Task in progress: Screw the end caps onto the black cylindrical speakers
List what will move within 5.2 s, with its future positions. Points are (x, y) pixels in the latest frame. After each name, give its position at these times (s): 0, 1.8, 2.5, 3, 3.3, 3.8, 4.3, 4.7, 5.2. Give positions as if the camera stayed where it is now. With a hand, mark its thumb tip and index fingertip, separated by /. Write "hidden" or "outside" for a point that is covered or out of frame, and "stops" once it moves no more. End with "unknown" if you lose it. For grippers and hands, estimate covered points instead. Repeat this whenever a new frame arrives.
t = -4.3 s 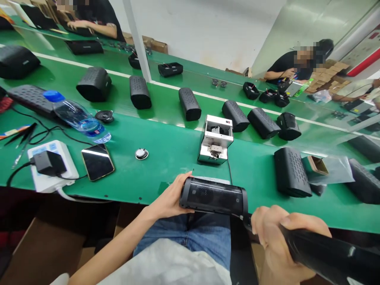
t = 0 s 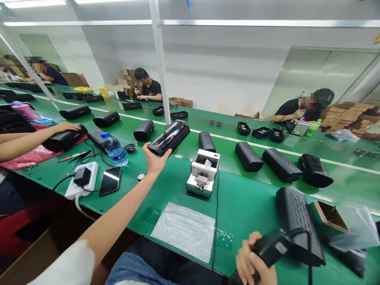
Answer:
black electric screwdriver: (264, 255) (246, 252) outside (214, 167) (214, 142) (215, 146) (170, 165) (159, 159) (168, 162)
black cylindrical speaker: (169, 139) (191, 144) stops
black cylindrical speaker: (249, 156) (253, 156) (205, 208) (218, 241) (224, 255) (227, 254) (232, 255) (231, 254) (222, 253)
left hand: (170, 150)/(152, 143) (272, 158)/(269, 163) (173, 224)/(186, 201) (167, 243)/(173, 195) (168, 244)/(176, 197) (168, 245)/(176, 196) (167, 245)/(176, 196) (168, 246)/(177, 199) (166, 250)/(178, 203)
right hand: (249, 249)/(247, 246) (244, 236)/(235, 229) outside/(303, 272) (206, 151)/(211, 150) (204, 140)/(209, 142) (206, 144)/(210, 143) (166, 150)/(175, 145) (154, 158)/(160, 156) (154, 163)/(163, 165)

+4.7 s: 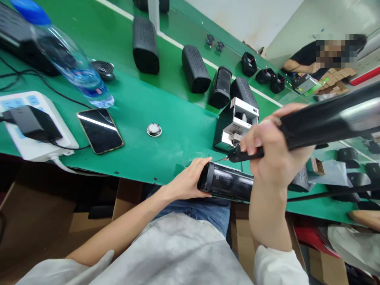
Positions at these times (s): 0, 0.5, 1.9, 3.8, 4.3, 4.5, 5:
black electric screwdriver: (297, 130) (275, 129) (336, 125) hidden (340, 110) (338, 108) (372, 160)
right hand: (260, 122)/(277, 120) (238, 126)/(247, 130) (312, 115)/(327, 109) unknown

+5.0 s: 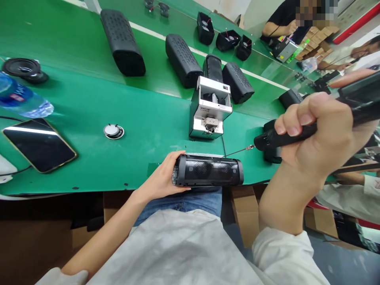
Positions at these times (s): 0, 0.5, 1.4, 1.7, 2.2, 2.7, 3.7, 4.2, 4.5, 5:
black electric screwdriver: (330, 120) (292, 126) (319, 112) (296, 55) (336, 116) (293, 65) (338, 133) (301, 145) (296, 143) (290, 142)
right hand: (314, 99)/(340, 84) (254, 123)/(274, 119) (298, 86)/(332, 71) (261, 33)/(266, 57) (320, 90)/(346, 86) (272, 37)/(266, 57) (306, 124)/(328, 114) (282, 141)/(304, 133) (279, 143)/(302, 130) (276, 139)/(288, 138)

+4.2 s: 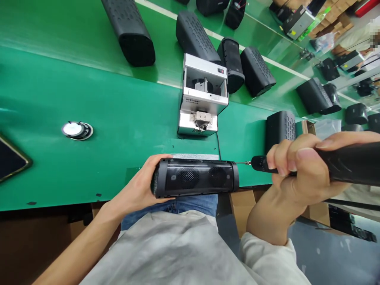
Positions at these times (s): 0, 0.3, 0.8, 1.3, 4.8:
black electric screwdriver: (327, 162) (319, 160) (307, 155) hidden hidden
black cylindrical speaker: (196, 177) (196, 177) (196, 176) (197, 177) (192, 185)
left hand: (175, 192)/(171, 157) (176, 192)/(172, 157) (175, 192)/(171, 156) (174, 193)/(171, 158) (183, 194)/(163, 153)
right hand: (295, 151)/(335, 146) (290, 154)/(334, 141) (285, 148)/(304, 149) unknown

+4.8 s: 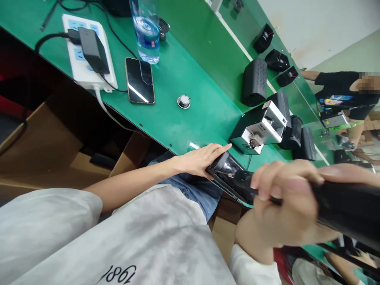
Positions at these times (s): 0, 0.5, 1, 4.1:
black electric screwdriver: (321, 202) (297, 194) (370, 200) hidden
right hand: (276, 172)/(309, 180) (264, 180)/(295, 181) outside unknown

